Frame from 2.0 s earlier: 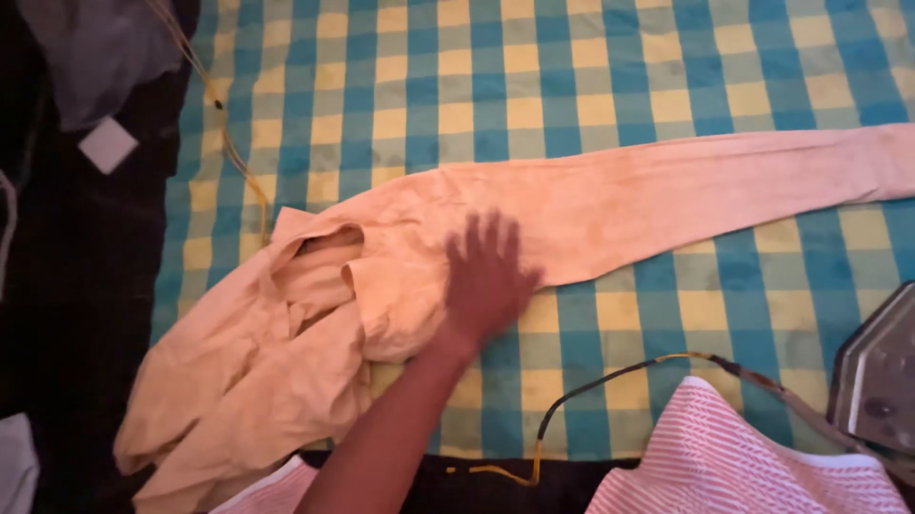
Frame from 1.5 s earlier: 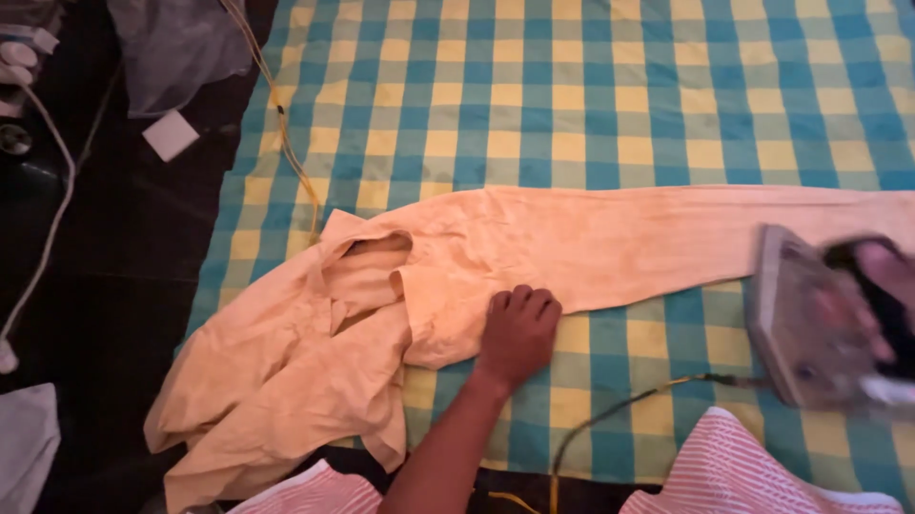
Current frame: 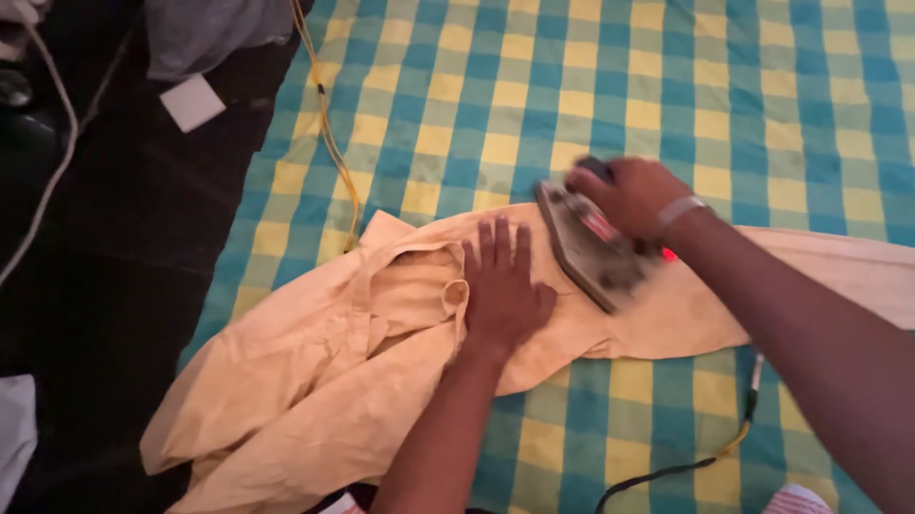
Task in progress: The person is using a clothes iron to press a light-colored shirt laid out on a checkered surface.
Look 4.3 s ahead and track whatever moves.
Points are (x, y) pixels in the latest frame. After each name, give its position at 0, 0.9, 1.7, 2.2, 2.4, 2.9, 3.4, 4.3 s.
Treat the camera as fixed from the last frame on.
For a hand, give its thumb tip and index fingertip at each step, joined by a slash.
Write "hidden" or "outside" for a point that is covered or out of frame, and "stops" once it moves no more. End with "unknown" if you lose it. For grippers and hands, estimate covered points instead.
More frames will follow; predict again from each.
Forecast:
peach long-sleeved shirt: (479, 307) (478, 317) (484, 313) (485, 315) (484, 309) (479, 303) (477, 307) (500, 291)
metal clothes iron with black handle: (600, 243) (667, 316) (690, 310) (638, 237) (706, 331) (619, 219) (714, 346) (763, 303)
left hand: (542, 287)/(522, 225) (541, 291)/(519, 228) (553, 290)/(501, 228) (553, 293)/(504, 229) (551, 292)/(505, 228) (547, 285)/(505, 226) (548, 287)/(502, 226) (609, 279)/(603, 235)
right hand: (570, 174)/(601, 189) (640, 234)/(653, 251) (636, 246)/(661, 264) (570, 155)/(602, 186) (637, 255)/(664, 285) (560, 141)/(590, 169) (662, 278)/(679, 303) (677, 202)/(694, 249)

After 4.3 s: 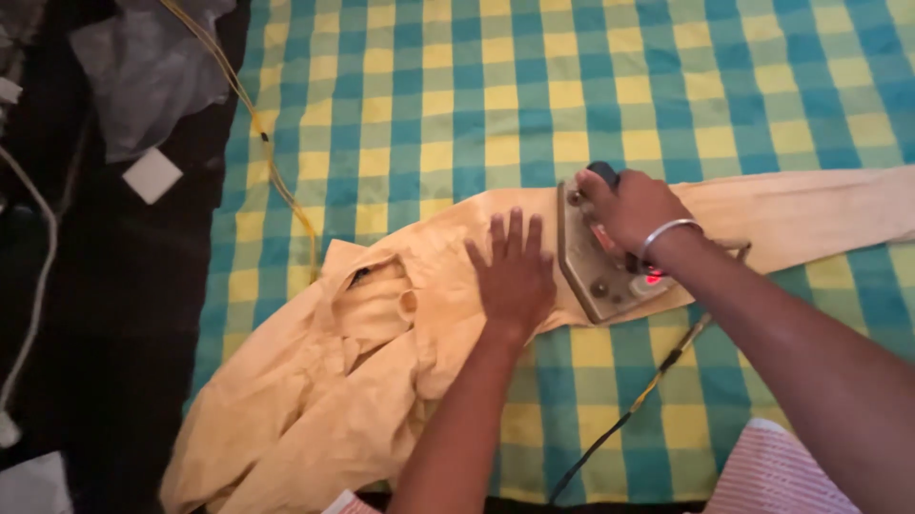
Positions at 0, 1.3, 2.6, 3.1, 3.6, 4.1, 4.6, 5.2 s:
peach long-sleeved shirt: (450, 286) (449, 284) (461, 290) (473, 286) (481, 290) (479, 291) (479, 283) (492, 289)
metal clothes iron with black handle: (608, 250) (594, 205) (674, 258) (682, 263) (692, 231) (704, 233) (706, 214) (742, 219)
left hand: (548, 255)/(534, 216) (545, 250)/(531, 212) (579, 248)/(571, 203) (602, 229)/(583, 188) (605, 230)/(587, 190) (603, 233)/(585, 192) (643, 231)/(640, 187) (650, 234)/(626, 184)
right hand: (581, 173)/(613, 212) (566, 136)/(608, 158) (655, 196)/(703, 215) (663, 201)/(707, 217) (676, 166)/(719, 186) (686, 162)/(726, 185) (689, 149)/(732, 167) (727, 141)/(761, 175)

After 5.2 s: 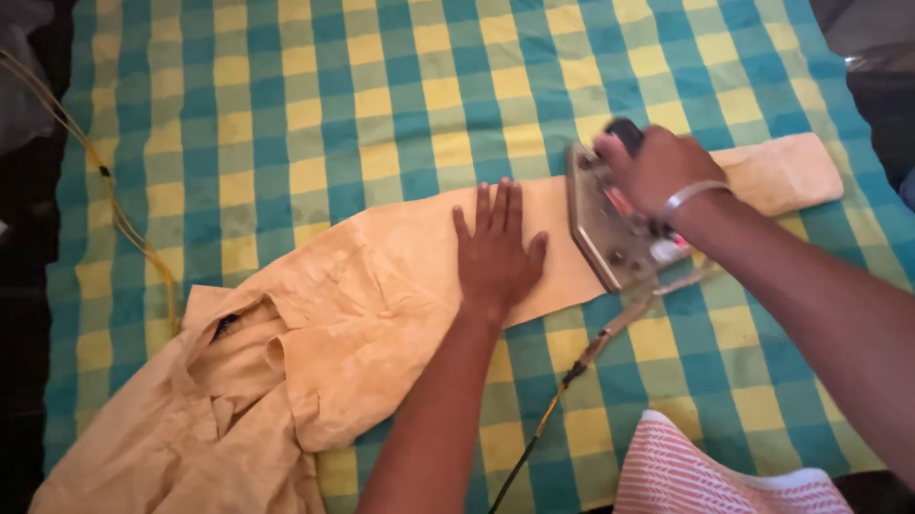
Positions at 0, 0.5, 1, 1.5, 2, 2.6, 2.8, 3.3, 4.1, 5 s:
peach long-sleeved shirt: (386, 314) (379, 310) (381, 306) (379, 307) (389, 290) (385, 301) (380, 300) (386, 303) (384, 300) (381, 297)
metal clothes iron with black handle: (623, 214) (649, 214) (692, 218) (719, 209) (737, 228) (732, 168) (727, 207) (699, 157) (668, 176) (607, 238)
right hand: (598, 135)/(638, 165) (631, 138)/(673, 159) (679, 134)/(727, 159) (726, 131)/(770, 159) (765, 145)/(784, 188) (752, 76)/(780, 117) (752, 115)/(779, 158) (777, 40)/(756, 64) (678, 80)/(678, 123) (602, 150)/(603, 193)

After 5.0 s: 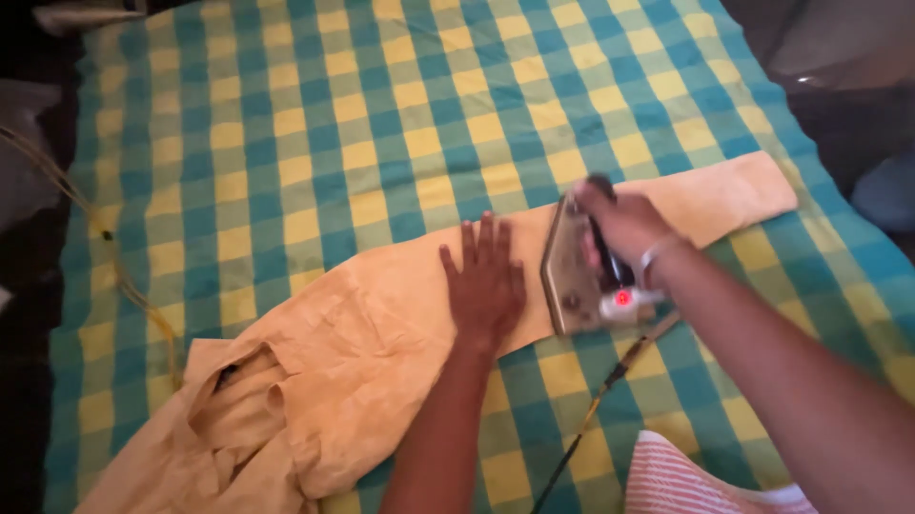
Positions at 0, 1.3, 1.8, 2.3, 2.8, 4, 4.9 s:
peach long-sleeved shirt: (379, 336) (377, 342) (347, 351) (346, 354) (334, 362) (360, 354) (374, 352)
metal clothes iron with black handle: (593, 264) (535, 240) (501, 266) (497, 297) (420, 245) (499, 305) (738, 192)
left hand: (518, 261)/(502, 220) (469, 255)/(458, 225) (419, 291)/(385, 248) (379, 294)/(363, 275) (356, 301)/(351, 288) (385, 291)/(360, 271) (419, 295)/(382, 274)
right hand: (580, 181)/(585, 222) (494, 159)/(511, 198) (455, 194)/(470, 230) (446, 238)/(481, 291) (356, 179)/(398, 221) (435, 259)/(490, 299) (733, 108)/(743, 147)

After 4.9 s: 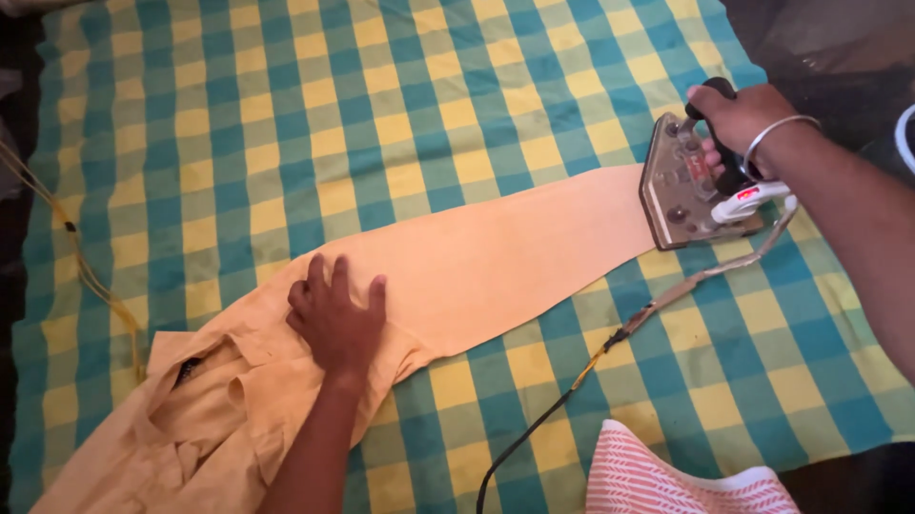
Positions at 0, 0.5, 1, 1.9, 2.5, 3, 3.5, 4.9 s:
peach long-sleeved shirt: (336, 343) (351, 329) (369, 327) (373, 317) (376, 315) (370, 323) (350, 352) (328, 338)
metal clothes iron with black handle: (698, 178) (706, 179) (749, 234) (805, 180) (809, 176) (847, 362) (781, 384) (781, 384)
left hand: (382, 284)/(344, 263) (557, 267)/(525, 216) (577, 266)/(542, 213) (577, 269)/(542, 214) (576, 265)/(542, 213) (545, 313)/(532, 270) (378, 407)/(385, 376) (340, 442)/(340, 405)
right hand: (691, 94)/(702, 133) (694, 98)/(705, 140) (728, 159)/(743, 206) (809, 88)/(819, 135) (822, 93)/(826, 135) (851, 293)/(860, 323) (750, 218)/(732, 183) unknown

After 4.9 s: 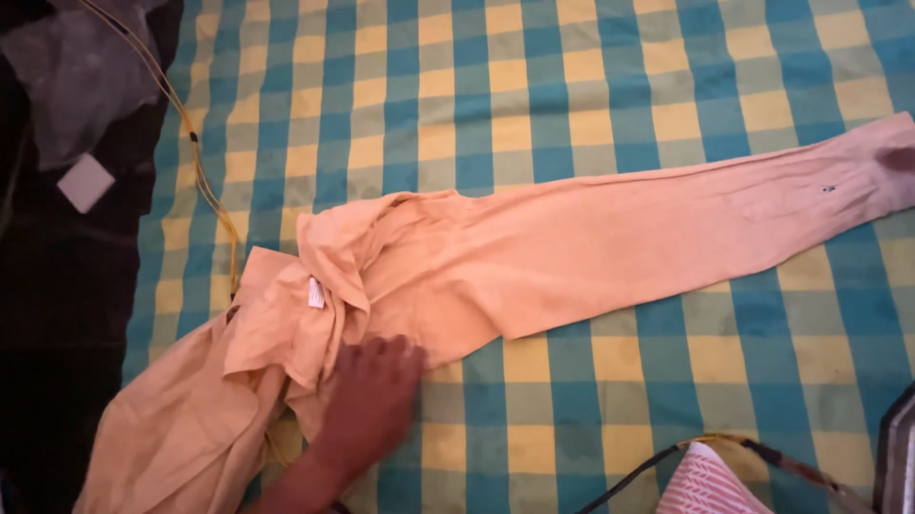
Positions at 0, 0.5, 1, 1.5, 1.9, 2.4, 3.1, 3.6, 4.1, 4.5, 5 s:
peach long-sleeved shirt: (422, 293) (422, 322) (426, 310) (434, 298) (452, 301) (457, 306) (460, 311) (437, 300) (421, 328) (403, 342) (397, 329)
metal clothes iron with black handle: (899, 454) (899, 454) (899, 454) (899, 454) (899, 454) (899, 454) (899, 454) (899, 454) (727, 380) (611, 331) (528, 295)
left hand: (417, 392)/(422, 358) (385, 402)/(390, 387) (386, 399)/(390, 382) (463, 373)/(454, 361) (595, 228)/(602, 221) (598, 231)/(605, 202) (603, 238)/(609, 190) (575, 267)/(567, 215) (468, 404)/(460, 347) (442, 430)/(442, 415) (444, 399)/(442, 387)

